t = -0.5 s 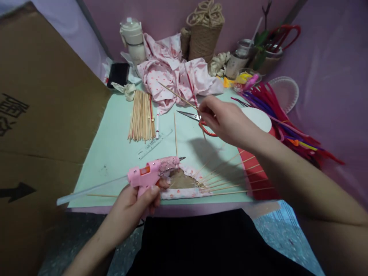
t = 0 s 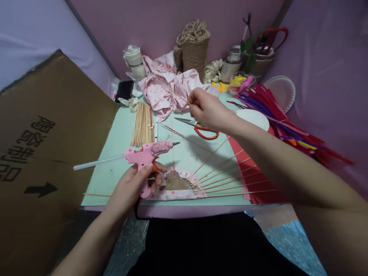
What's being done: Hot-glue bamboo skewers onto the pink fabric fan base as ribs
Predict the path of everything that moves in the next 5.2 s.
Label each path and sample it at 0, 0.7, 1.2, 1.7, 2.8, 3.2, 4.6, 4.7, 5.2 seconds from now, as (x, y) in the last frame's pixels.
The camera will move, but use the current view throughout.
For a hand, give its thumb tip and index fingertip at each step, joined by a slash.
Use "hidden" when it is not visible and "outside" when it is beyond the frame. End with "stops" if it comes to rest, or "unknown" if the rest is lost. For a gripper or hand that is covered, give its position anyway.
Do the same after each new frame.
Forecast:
pink hot glue gun: (145, 156) (144, 169) (166, 172) (177, 170) (182, 169) (182, 169) (188, 167) (181, 167) (156, 167)
plain bamboo skewer: (189, 105) (171, 122) (213, 129) (234, 151) (241, 152) (241, 153) (238, 153) (233, 154) (216, 166)
plain bamboo skewer: hidden (144, 105) (166, 125) stops
red-tipped bamboo skewer: (171, 130) (138, 100) (152, 118) stops
left hand: (156, 161)/(165, 170) (153, 178)/(158, 191) (173, 184)/(165, 195) (183, 182)/(172, 192) (188, 181)/(173, 189) (187, 182)/(182, 184) (194, 183)/(194, 178) (190, 183)/(188, 185) (161, 173)/(166, 187)
right hand: (193, 109)/(191, 108) (170, 114)/(174, 117) (221, 136)/(218, 138) (250, 162)/(241, 160) (257, 164)/(250, 163) (256, 164)/(250, 164) (256, 164)/(246, 162) (252, 164)/(240, 160) (223, 162)/(219, 166)

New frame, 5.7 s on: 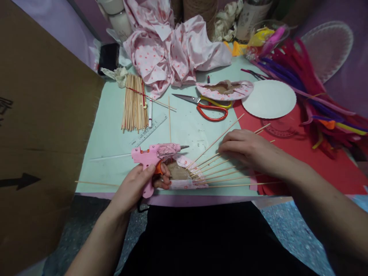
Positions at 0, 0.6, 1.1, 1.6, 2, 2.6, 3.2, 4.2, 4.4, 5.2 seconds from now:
pink hot glue gun: (151, 156) (152, 156) (157, 159) (161, 159) (163, 158) (161, 159) (160, 160) (161, 159) (161, 161) (118, 172)
plain bamboo skewer: (217, 155) (216, 154) (215, 154) (239, 136) (235, 136) (233, 135) (231, 135) (235, 135) (233, 136) (216, 145)
left hand: (158, 162)/(167, 176) (161, 162)/(170, 171) (164, 167)/(176, 171) (169, 163)/(181, 170) (173, 165)/(180, 171) (168, 165)/(177, 171) (168, 163)/(177, 170) (169, 165)/(177, 172) (170, 166)/(178, 174) (132, 174)/(152, 177)
right hand: (225, 149)/(219, 154) (222, 148)/(218, 154) (220, 149)/(214, 153) (209, 161)/(204, 162) (208, 162)/(205, 162) (205, 160)/(203, 161) (205, 160)/(203, 160) (206, 161)/(202, 160) (207, 162)/(203, 161) (235, 162)/(220, 158)

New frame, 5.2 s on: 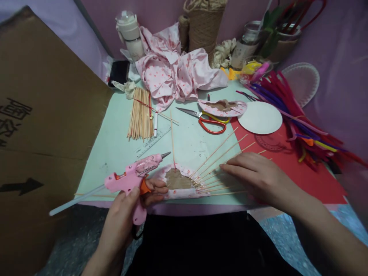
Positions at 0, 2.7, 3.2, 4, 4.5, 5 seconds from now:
pink hot glue gun: (131, 178) (156, 171) (154, 171) (151, 172) stops
pink fabric-covered cardboard semicircle: (222, 107) (202, 103) (175, 110) stops
gray and red pen: (208, 97) (208, 97) (208, 97) (208, 99) (237, 81) (221, 159)
left hand: (144, 180)/(161, 184) (168, 180)/(169, 175) unknown
right hand: (236, 171)/(222, 168) (221, 105)/(209, 98) (199, 116)/(195, 106) (205, 101)/(209, 98) (236, 74)/(231, 79) (221, 167)/(222, 149)

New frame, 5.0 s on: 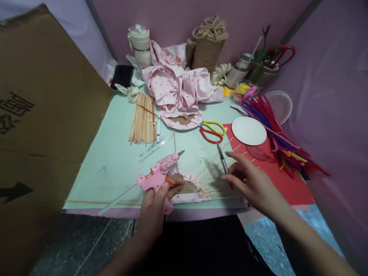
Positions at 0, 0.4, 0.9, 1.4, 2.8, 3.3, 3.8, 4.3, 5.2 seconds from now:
pink hot glue gun: (156, 176) (159, 175) (157, 175) (153, 187) (149, 178) (151, 177) (150, 177) (147, 175) (147, 175)
gray and red pen: (224, 165) (208, 185) (219, 146) hidden (225, 115) stops
white marker with red band: (158, 130) (158, 130) (158, 130) (197, 117) (204, 175) (194, 179) stops
left hand: (169, 180)/(178, 182) (170, 179)/(181, 182) (169, 180)/(179, 185) (167, 190)/(178, 194) (168, 184)/(174, 189) (166, 180)/(178, 185) (164, 181)/(177, 185) (161, 178)/(173, 182) (167, 178)/(171, 194)
right hand: (223, 172)/(222, 156) (209, 201)/(207, 181) (217, 154)/(216, 147) (196, 117)/(198, 116) (209, 190)/(205, 177) (202, 193)/(198, 180) (199, 193)/(196, 183) (200, 195)/(194, 183) (200, 193)/(193, 183)

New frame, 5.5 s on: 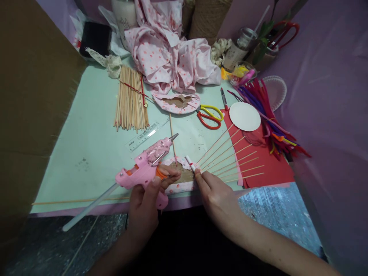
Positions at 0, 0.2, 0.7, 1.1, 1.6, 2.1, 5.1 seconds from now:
pink hot glue gun: (143, 169) (142, 170) (154, 165) (157, 165) (157, 166) (154, 174) (154, 178)
white marker with red band: (191, 166) (191, 164) (194, 166) (207, 170) (256, 162) (216, 121) (154, 121)
left hand: (164, 173)/(172, 183) (158, 172)/(165, 187) (167, 170)/(176, 173) (167, 176)/(172, 178) (164, 176)/(171, 186) (166, 181)/(172, 192) (166, 179)/(172, 198)
right hand: (203, 181)/(193, 172) (200, 180)/(194, 172) (202, 177)/(198, 175) (208, 176)/(209, 167) (247, 173)/(253, 161) (225, 121)/(217, 124) (169, 98)/(160, 98)

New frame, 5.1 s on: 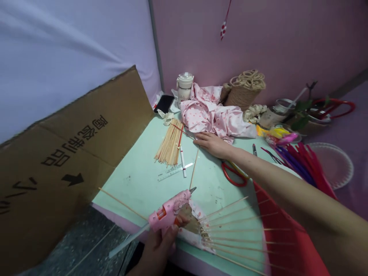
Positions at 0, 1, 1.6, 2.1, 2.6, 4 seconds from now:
pink hot glue gun: (168, 215) hidden (164, 237) (128, 191) (143, 162) (139, 202)
red-tipped bamboo skewer: (182, 130) (185, 127) (203, 135) (223, 168) (249, 198) (255, 235)
right hand: (200, 145)/(193, 143) (188, 135)/(191, 131) (209, 144)/(211, 145) (221, 179)/(227, 180) (260, 237)/(258, 233) (247, 274)/(243, 268)

